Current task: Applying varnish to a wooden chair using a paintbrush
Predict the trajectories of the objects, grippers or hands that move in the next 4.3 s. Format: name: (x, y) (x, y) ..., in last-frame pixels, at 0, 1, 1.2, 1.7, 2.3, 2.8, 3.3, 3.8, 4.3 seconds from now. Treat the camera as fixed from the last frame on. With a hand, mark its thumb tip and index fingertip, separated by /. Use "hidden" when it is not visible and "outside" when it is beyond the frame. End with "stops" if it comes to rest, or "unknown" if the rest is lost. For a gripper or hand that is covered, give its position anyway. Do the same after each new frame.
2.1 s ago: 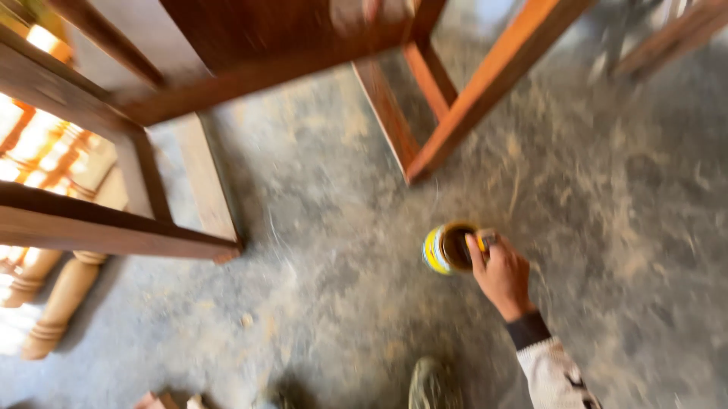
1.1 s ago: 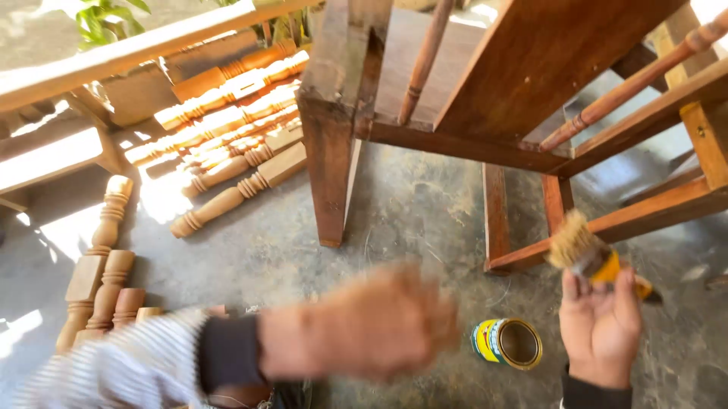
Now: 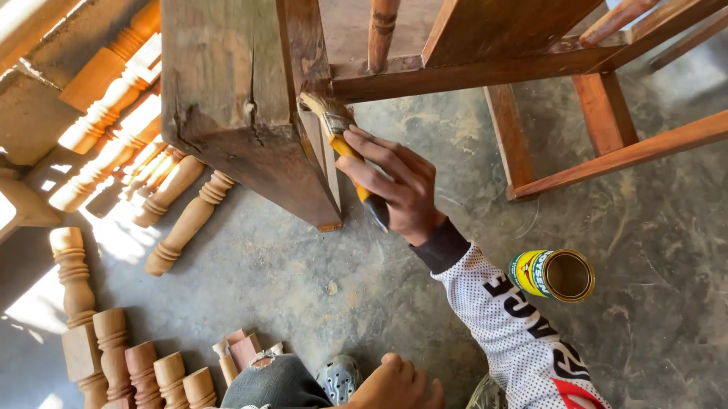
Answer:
yellow-handled paintbrush: (345, 151) (351, 100) (353, 143) (356, 104) (356, 110) (346, 89) (354, 136) (361, 140) (354, 146)
right hand: (341, 166)/(337, 162) (335, 82)/(330, 111) (353, 148)/(344, 150) (345, 120)/(351, 120) (344, 112)/(343, 109) (341, 84)/(336, 106) (356, 138)/(349, 148) (348, 120)/(347, 134) (338, 128)/(339, 127)

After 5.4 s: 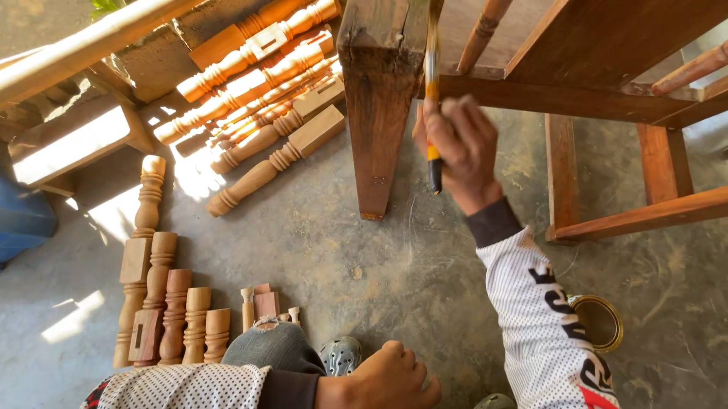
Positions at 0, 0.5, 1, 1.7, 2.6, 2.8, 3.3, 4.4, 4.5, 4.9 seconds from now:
yellow-handled paintbrush: (432, 97) (421, 108) (438, 125) (435, 107) (427, 107) (433, 109) (421, 101) (417, 98) (427, 85) (423, 98)
left hand: (419, 390)/(427, 376) (419, 400)/(430, 377) (423, 395)/(431, 373) outside/(422, 361) stops
right hand: (421, 110)/(427, 124) (409, 117)/(415, 131) (426, 123)/(439, 141) (422, 125)/(427, 106) (417, 130)/(421, 109) (418, 129)/(425, 105) (413, 108)/(423, 100) (409, 114)/(414, 100) (415, 101)/(422, 91) (413, 117)/(417, 103)

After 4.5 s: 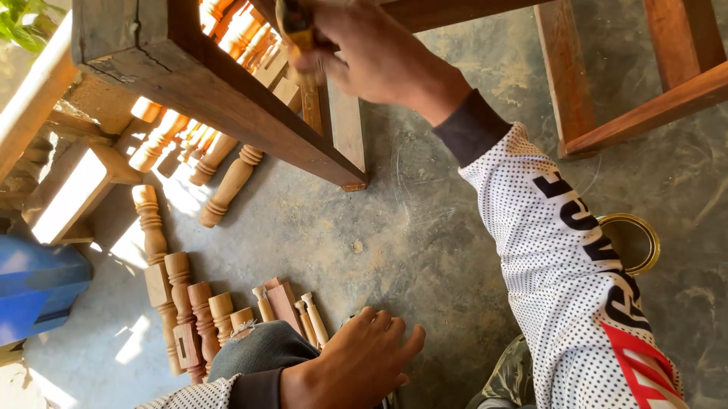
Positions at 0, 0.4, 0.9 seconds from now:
yellow-handled paintbrush: (300, 40) (304, 56) (303, 70)
right hand: (295, 64)/(297, 49) (303, 84)/(299, 65) (295, 88)/(294, 64)

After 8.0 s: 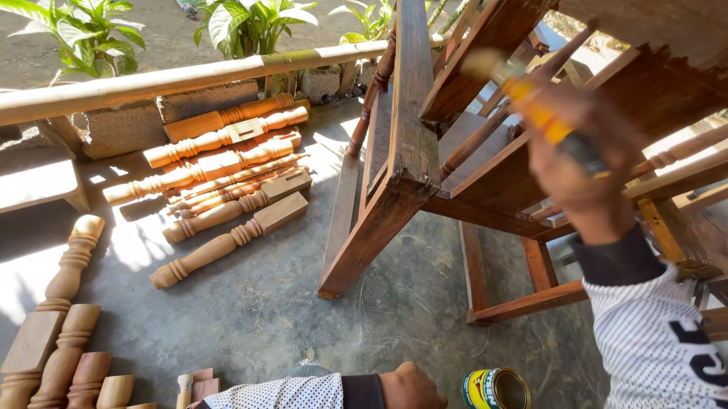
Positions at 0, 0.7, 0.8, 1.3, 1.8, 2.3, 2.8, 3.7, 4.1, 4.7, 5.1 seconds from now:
yellow-handled paintbrush: (535, 109) (516, 138) (521, 160) (448, 213) (523, 151) (489, 148) (487, 126) (531, 125) (478, 165) (441, 105) (443, 110)
right hand: (525, 106)/(529, 111) (491, 138)/(517, 132) (501, 154)/(526, 153) (437, 205)/(448, 208) (491, 146)/(534, 133) (464, 168)/(477, 146) (473, 149)/(482, 130) (503, 141)/(526, 121) (456, 179)/(463, 158) (430, 125)/(436, 105) (432, 132)/(437, 113)

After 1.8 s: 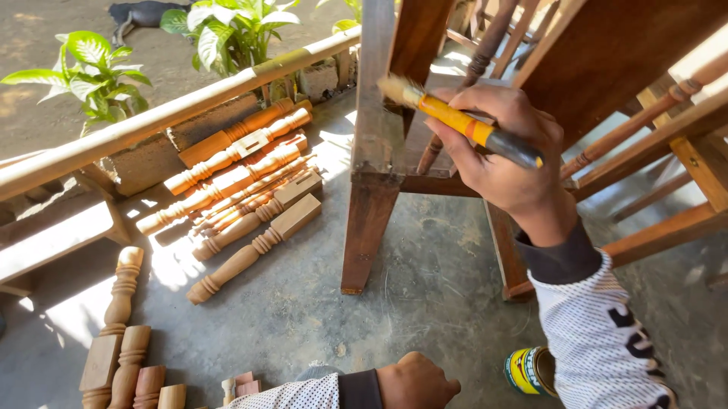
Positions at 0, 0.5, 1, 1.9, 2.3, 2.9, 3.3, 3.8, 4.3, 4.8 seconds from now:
yellow-handled paintbrush: (457, 120) (425, 124) (427, 101) (463, 91) (411, 143) (377, 89) (379, 94) (410, 190) (405, 88) (393, 258)
right hand: (430, 121)/(459, 101) (408, 149)/(411, 124) (418, 127)/(423, 106) (441, 114)/(457, 89) (396, 161)/(394, 139) (371, 111)/(373, 90) (375, 118)/(374, 98) (400, 206)/(397, 171) (394, 108)/(399, 95) (381, 250)/(376, 266)

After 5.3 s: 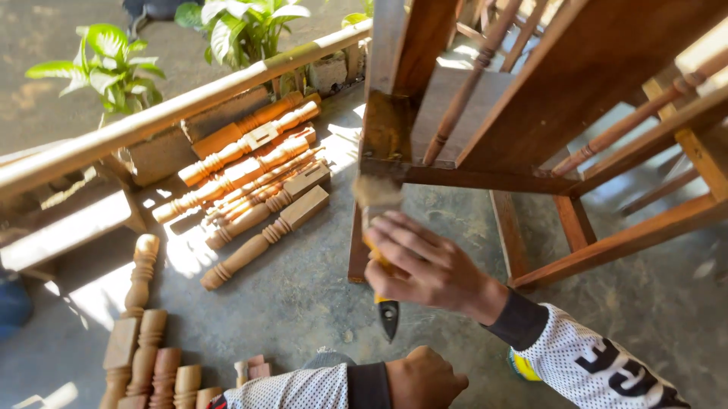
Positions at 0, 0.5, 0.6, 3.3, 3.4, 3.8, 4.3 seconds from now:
yellow-handled paintbrush: (382, 256) (502, 167) (503, 156) (404, 76) (403, 101) (386, 122) (408, 181)
left hand: (446, 389)/(442, 386) (433, 381)/(431, 366) (429, 386)/(426, 359) unknown
right hand: (374, 258)/(374, 264) (490, 169)/(513, 168) (490, 157)/(512, 155) (405, 71)/(396, 71) (390, 98)/(397, 87) (382, 117)/(386, 113) (398, 188)/(409, 179)

